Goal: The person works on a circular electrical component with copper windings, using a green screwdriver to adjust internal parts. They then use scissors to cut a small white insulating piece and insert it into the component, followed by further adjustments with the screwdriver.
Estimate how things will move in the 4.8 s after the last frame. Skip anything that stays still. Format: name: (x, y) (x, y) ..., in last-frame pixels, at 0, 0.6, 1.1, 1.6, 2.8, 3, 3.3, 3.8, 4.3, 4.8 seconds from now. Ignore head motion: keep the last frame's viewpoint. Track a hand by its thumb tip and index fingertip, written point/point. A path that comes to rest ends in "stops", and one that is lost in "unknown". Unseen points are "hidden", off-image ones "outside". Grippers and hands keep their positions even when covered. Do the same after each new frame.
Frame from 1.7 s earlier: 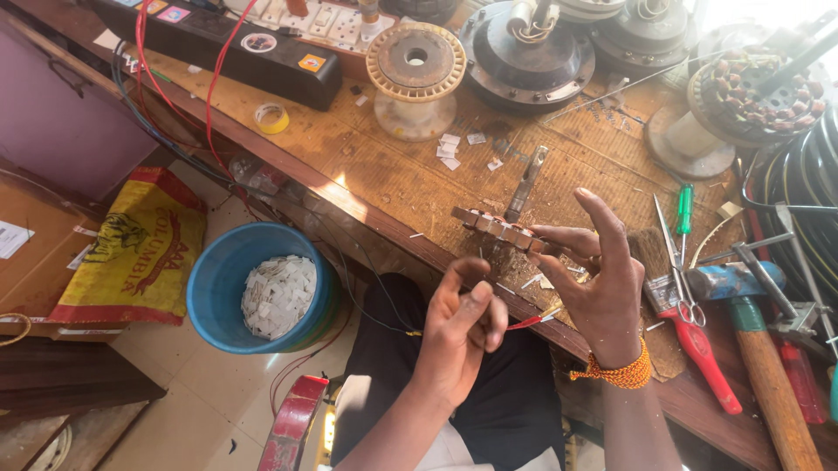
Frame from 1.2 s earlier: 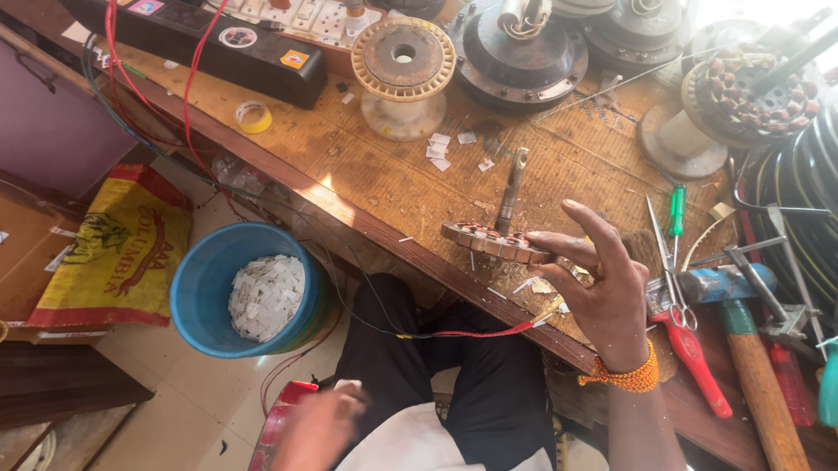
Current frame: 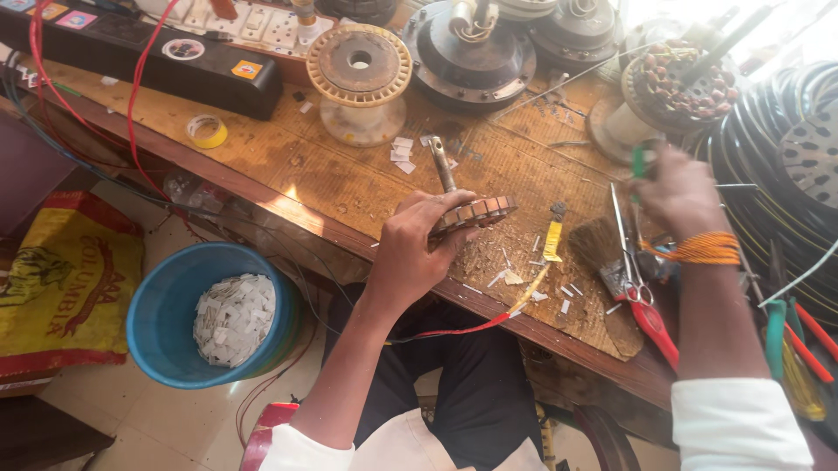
copper-wound stator with metal shaft: (471, 215) (475, 213) (473, 217) (469, 214) (473, 217) (472, 218) (470, 200) (473, 196) (472, 199) (482, 207)
green screwdriver: (638, 170) (581, 236) (546, 212) (522, 234) (549, 240) (640, 172) (598, 187) stops
left hand: (477, 232)/(471, 192) (484, 227)/(474, 203) (484, 231)/(471, 208) (482, 228)/(470, 203) (485, 229)/(470, 208) (481, 233)/(471, 201) (459, 220)/(455, 170) (458, 213)/(463, 175) (454, 217)/(455, 178) (471, 239)/(470, 197)
right hand: (628, 186)/(646, 165) (561, 236)/(634, 174) (530, 224)/(565, 173) (507, 237)/(530, 207) (537, 241)/(584, 212) (607, 179)/(669, 127) (619, 177)/(636, 140) (473, 237)/(475, 224) (503, 299)/(493, 304) (545, 384)/(537, 367)

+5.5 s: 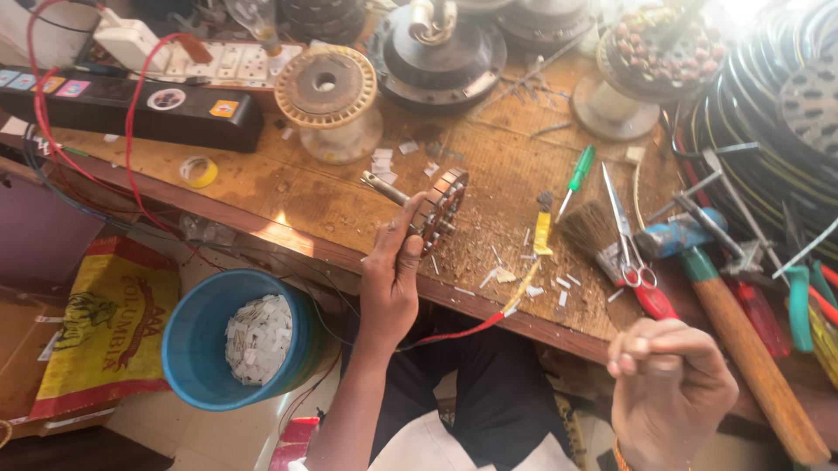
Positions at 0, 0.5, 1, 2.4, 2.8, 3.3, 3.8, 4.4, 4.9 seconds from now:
copper-wound stator with metal shaft: (439, 211) (441, 211) (443, 213) (434, 211) (437, 219) (465, 232) (470, 248) (481, 243) (486, 242)
left hand: (420, 236)/(418, 196) (425, 235)/(424, 195) (420, 230)/(423, 191) (417, 238)/(403, 190) (419, 243)/(391, 190) (438, 259)/(412, 204) (439, 239)/(444, 241) (422, 235)/(419, 213) (482, 232)/(482, 228)
right hand: (657, 353)/(644, 350) (472, 280)/(457, 259) (531, 300)/(528, 291) (455, 243)/(452, 238) (458, 246)/(454, 241) (468, 259)/(468, 254) (481, 270)/(483, 262) (526, 257)/(507, 259) (510, 268)/(507, 264)

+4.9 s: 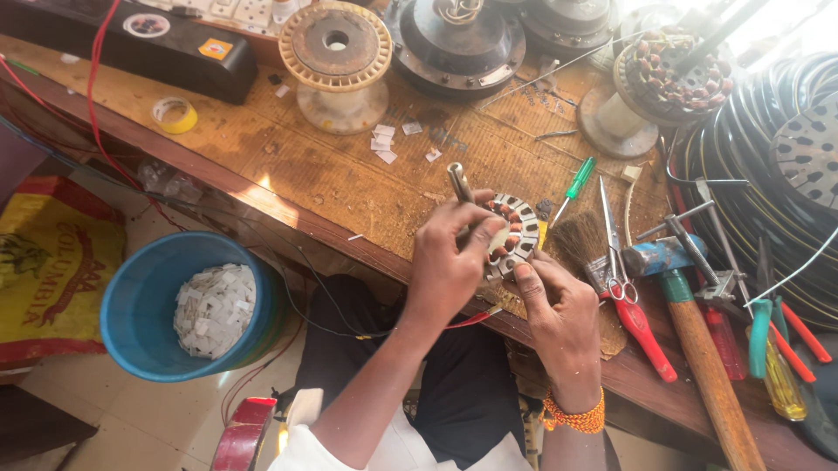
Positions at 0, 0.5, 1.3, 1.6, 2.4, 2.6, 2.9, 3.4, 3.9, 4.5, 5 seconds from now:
copper-wound stator with metal shaft: (495, 235) (485, 250) (518, 299) (492, 262) (469, 234) (473, 237) stops
left hand: (499, 226)/(498, 221) (475, 177)/(472, 186) (566, 231)/(553, 228) (498, 240)/(480, 195) (494, 240)/(490, 213) (480, 266)/(474, 244) (515, 310)/(497, 294) (561, 291)/(553, 286) (615, 354)/(615, 340) (521, 366)/(520, 357) (450, 312)/(448, 322)
right hand: (520, 266)/(515, 261) (508, 279)/(518, 277) (517, 272)/(520, 265) (612, 279)/(589, 259) (564, 304)/(567, 297) (551, 313)/(558, 306) (547, 342)/(547, 337) (595, 349)/(585, 345) (617, 359)/(601, 355) (519, 379)/(532, 366) (546, 348)/(547, 348)

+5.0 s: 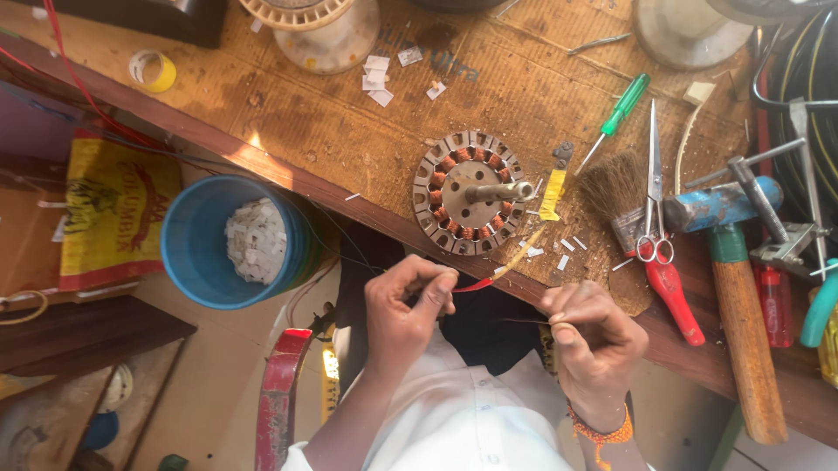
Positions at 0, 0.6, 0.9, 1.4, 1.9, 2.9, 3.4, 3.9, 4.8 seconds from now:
copper-wound stator with metal shaft: (470, 192) (481, 191) (466, 193) (457, 188) (457, 188) (444, 186) (434, 184) (434, 180) (442, 185)
left hand: (452, 276)/(452, 283) (509, 251)/(556, 201) (466, 271)/(493, 244) (464, 273)/(473, 246) (496, 299)/(508, 284) (475, 251)/(475, 225) (480, 250)/(476, 225) (486, 245)/(471, 218) (483, 245)/(483, 225)
right hand: (553, 328)/(557, 322) (602, 358)/(602, 344) (592, 312)/(595, 317) (558, 306)/(566, 316) (533, 310)/(536, 318) (524, 266)/(533, 268) (516, 253)/(523, 257) (511, 248)/(515, 248) (516, 238)/(520, 238)

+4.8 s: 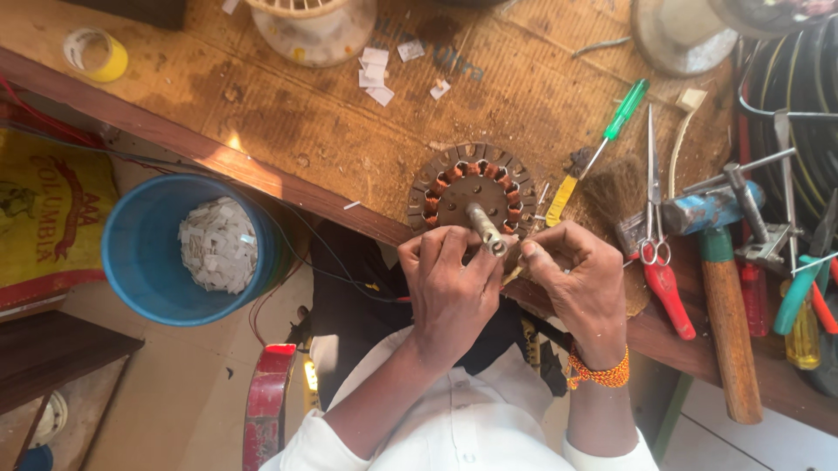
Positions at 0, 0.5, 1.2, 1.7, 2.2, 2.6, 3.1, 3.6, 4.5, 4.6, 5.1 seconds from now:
copper-wound stator with metal shaft: (471, 204) (478, 207) (480, 211) (466, 214) (466, 217) (463, 215) (461, 218) (459, 221) (462, 212) stops
right hand: (530, 249)/(532, 249) (531, 248)/(531, 250) (579, 337)/(580, 310) (522, 365)/(530, 334) (566, 299)/(588, 261) (535, 343)/(542, 282) (494, 374)/(490, 300) (483, 377)/(484, 336) (570, 308)/(609, 264) (546, 330)/(553, 309) (569, 316)/(617, 271)

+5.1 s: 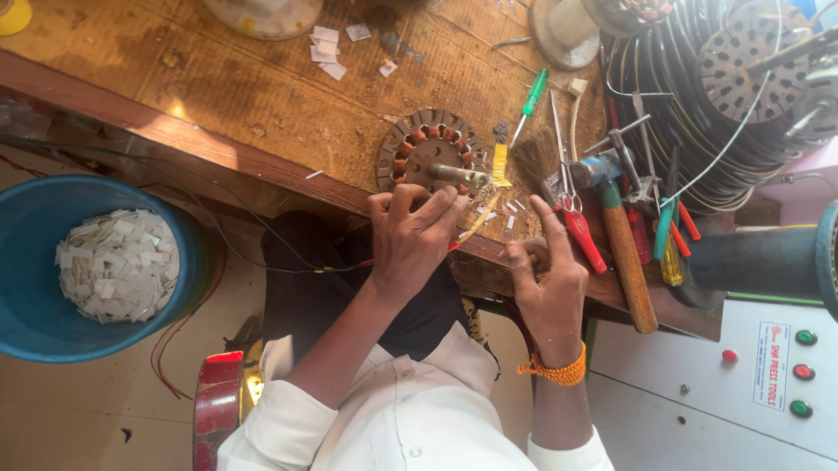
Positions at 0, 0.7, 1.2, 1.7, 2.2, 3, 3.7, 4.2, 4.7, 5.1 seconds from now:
right hand: (515, 245)/(543, 203) (501, 249)/(533, 203) (475, 298)/(455, 276) (501, 265)/(504, 250) (490, 250)/(531, 183) (579, 242)/(591, 211) (510, 200)/(505, 190) (505, 247)/(517, 192) (513, 292)/(469, 233) (508, 261)/(515, 247)

